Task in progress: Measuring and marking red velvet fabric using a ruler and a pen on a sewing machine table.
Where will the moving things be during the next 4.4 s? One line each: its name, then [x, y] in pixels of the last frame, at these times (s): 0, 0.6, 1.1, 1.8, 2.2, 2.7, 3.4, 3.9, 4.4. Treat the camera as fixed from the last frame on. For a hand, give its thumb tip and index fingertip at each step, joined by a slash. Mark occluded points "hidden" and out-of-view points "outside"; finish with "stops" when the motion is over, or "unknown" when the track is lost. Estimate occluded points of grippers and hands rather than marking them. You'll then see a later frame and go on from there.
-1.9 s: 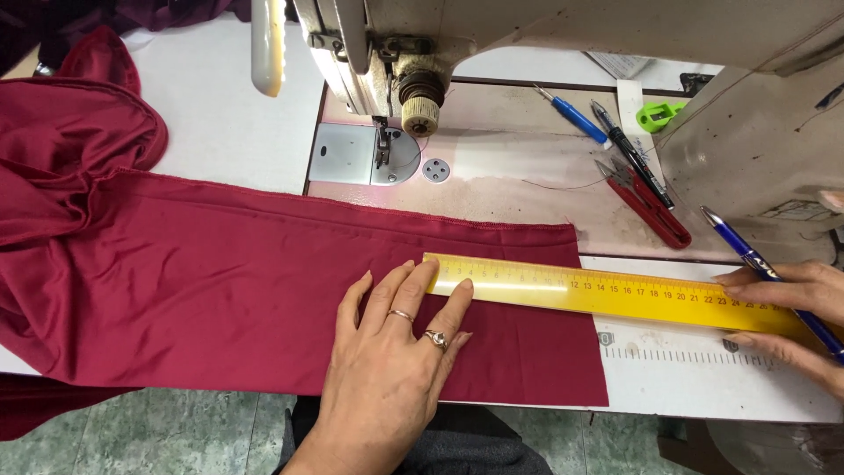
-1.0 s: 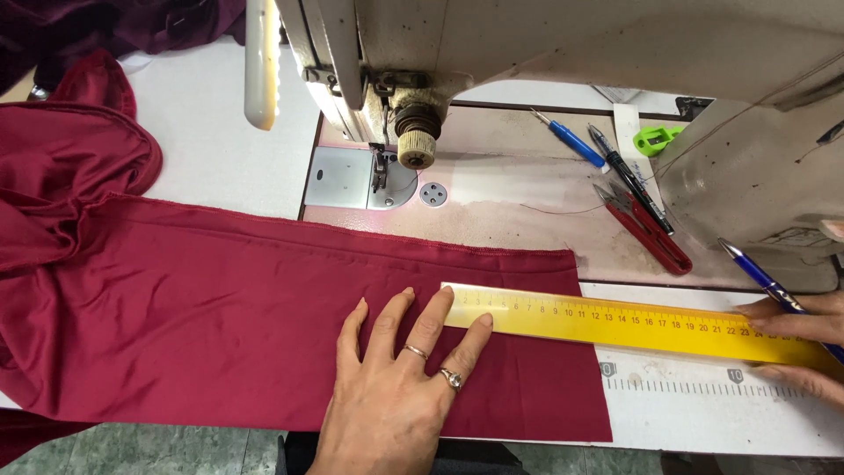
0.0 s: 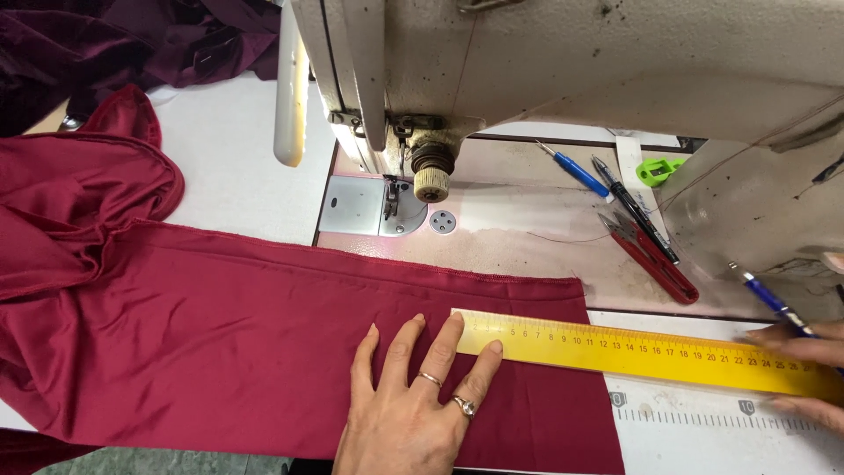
yellow ruler: [646, 355] [625, 362] [615, 360] [644, 358] [656, 361] outside outside outside outside
dark blue pen: [785, 311] [530, 254] [487, 250] [761, 345] [787, 333] outside [618, 249] [633, 240] [636, 243]
left hand: [492, 434]/[497, 344] [477, 421]/[495, 348] [465, 423]/[492, 350] [451, 417]/[490, 345] [468, 414]/[484, 361] outside outside outside outside
right hand: [773, 403]/[764, 340] [506, 266]/[486, 272] [463, 262]/[458, 273] [744, 416]/[713, 349] [779, 402]/[749, 338] outside [610, 255]/[586, 243] [645, 232]/[589, 229] [647, 235]/[591, 234]

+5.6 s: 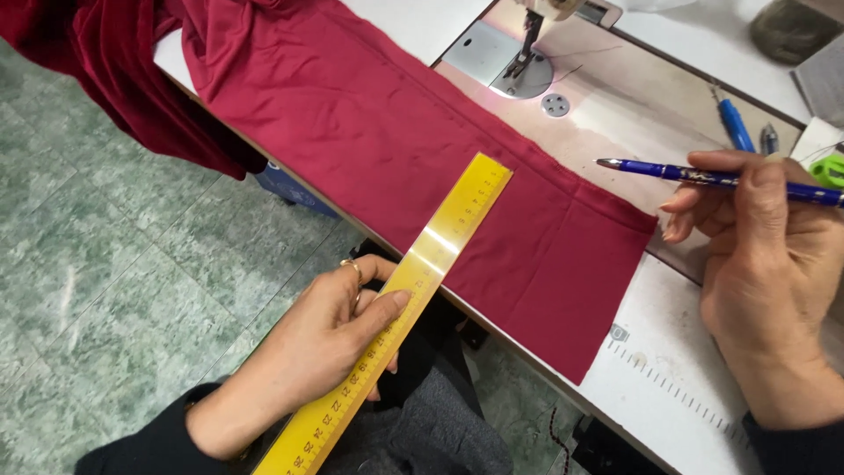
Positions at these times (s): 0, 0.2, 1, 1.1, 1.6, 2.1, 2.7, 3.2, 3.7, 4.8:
yellow ruler: [392, 317] [390, 324] [459, 340] [470, 348] [491, 365] [483, 373] [484, 380] [492, 362] [492, 356] hidden
dark blue pen: [725, 181] [712, 179] [769, 184] [772, 177] [788, 168] [789, 166] [795, 164] [756, 179] [748, 183] [755, 204]
left hand: [408, 294]/[416, 294] [410, 294]/[415, 296] [461, 335]/[469, 331] [476, 344]/[481, 339] [500, 360]/[503, 353] stops
right hand: [763, 164]/[700, 167] [763, 163]/[698, 165] [745, 166]/[742, 169] [746, 164]/[734, 166] [731, 157]/[732, 157] [739, 157]/[730, 176] [734, 154]/[729, 170] [706, 167]/[690, 182] [692, 172]/[676, 192] [691, 221]/[666, 183]

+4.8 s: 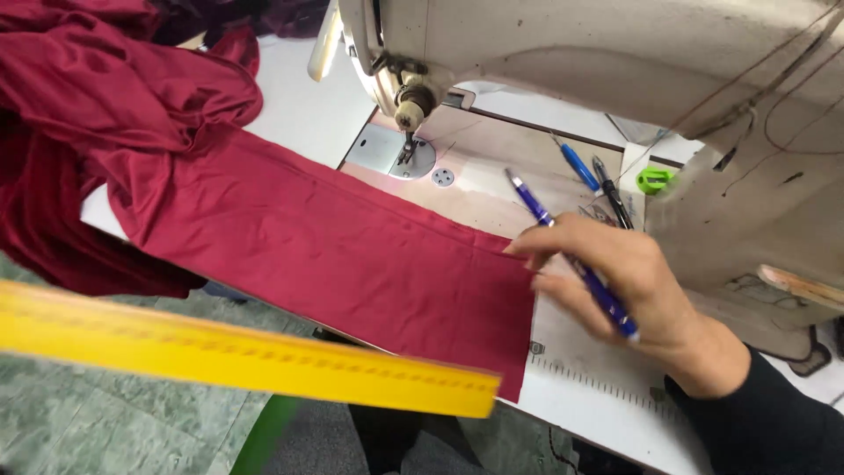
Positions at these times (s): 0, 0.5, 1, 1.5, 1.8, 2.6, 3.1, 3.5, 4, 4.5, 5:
yellow ruler: hidden [250, 259] [274, 278] [330, 258] stops
dark blue pen: [572, 256] [486, 328] [499, 331] [632, 260] [643, 255] [624, 262] [619, 263] [615, 262] [618, 263] [560, 259] [556, 257]
right hand: [537, 278]/[519, 251] [453, 366]/[452, 301] [438, 373]/[458, 305] [599, 243]/[593, 226] [613, 239]/[598, 228] [594, 249]/[575, 248] [588, 252]/[572, 252] [584, 250]/[565, 253] [585, 251]/[568, 252] [525, 254]/[513, 248] [516, 252]/[508, 248]

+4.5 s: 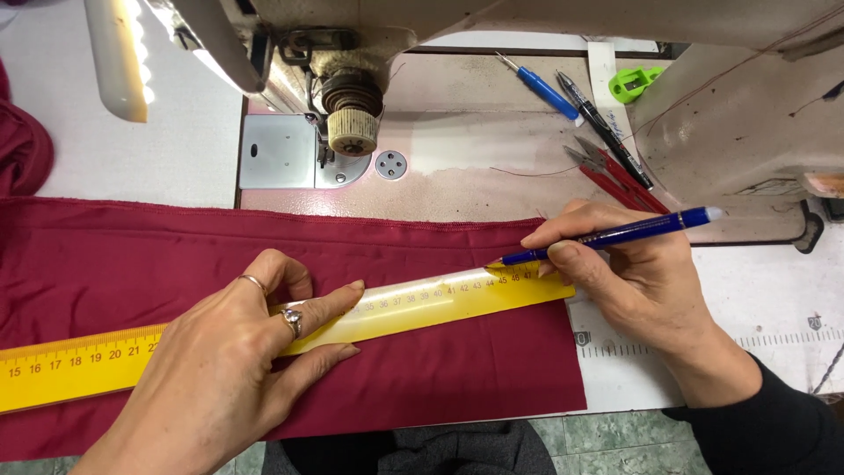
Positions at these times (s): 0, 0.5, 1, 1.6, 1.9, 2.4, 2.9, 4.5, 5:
yellow ruler: [301, 330] [302, 329] [308, 326] [308, 327] [310, 326] [318, 324] [318, 324] [222, 451] [227, 392]
dark blue pen: [604, 239] [600, 238] [607, 244] [606, 243] [633, 227] [646, 236] [670, 235] outside outside
left hand: [348, 349]/[362, 282] [349, 349]/[366, 282] [351, 347]/[366, 282] [351, 351]/[368, 281] [351, 351]/[368, 281] [352, 352]/[367, 281] [351, 354]/[365, 283] [207, 440]/[184, 405] unknown
right hand: [558, 246]/[532, 236] [546, 246]/[527, 239] [550, 249]/[532, 239] [546, 251]/[528, 245] [571, 229]/[555, 245] [580, 235]/[569, 246] [602, 222]/[592, 239] outside/[431, 457] outside

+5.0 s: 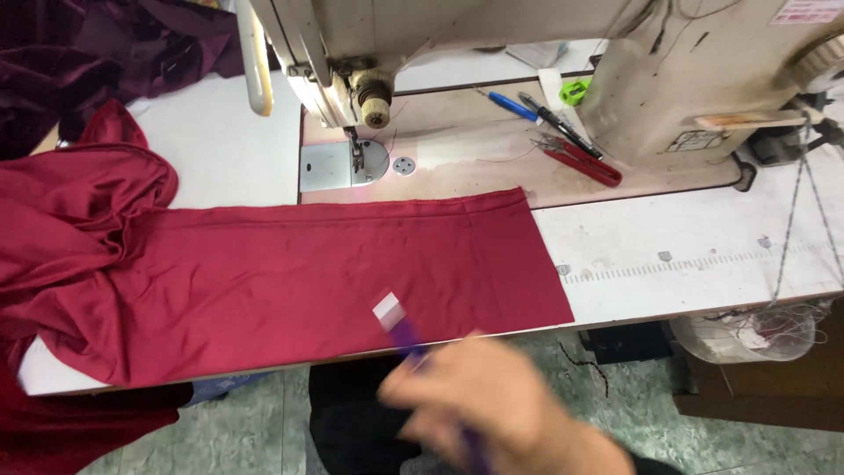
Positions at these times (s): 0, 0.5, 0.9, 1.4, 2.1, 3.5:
yellow ruler: [298, 329] [295, 313] [301, 251] [318, 244] [318, 246] [324, 252]
dark blue pen: [433, 383] [631, 197] [599, 192] [612, 192] [604, 187] [594, 196]
right hand: [414, 422]/[396, 385] [600, 183]/[575, 181] [564, 185]/[560, 176] [569, 181]/[569, 179] [564, 177]/[559, 177] [553, 189]/[547, 189]

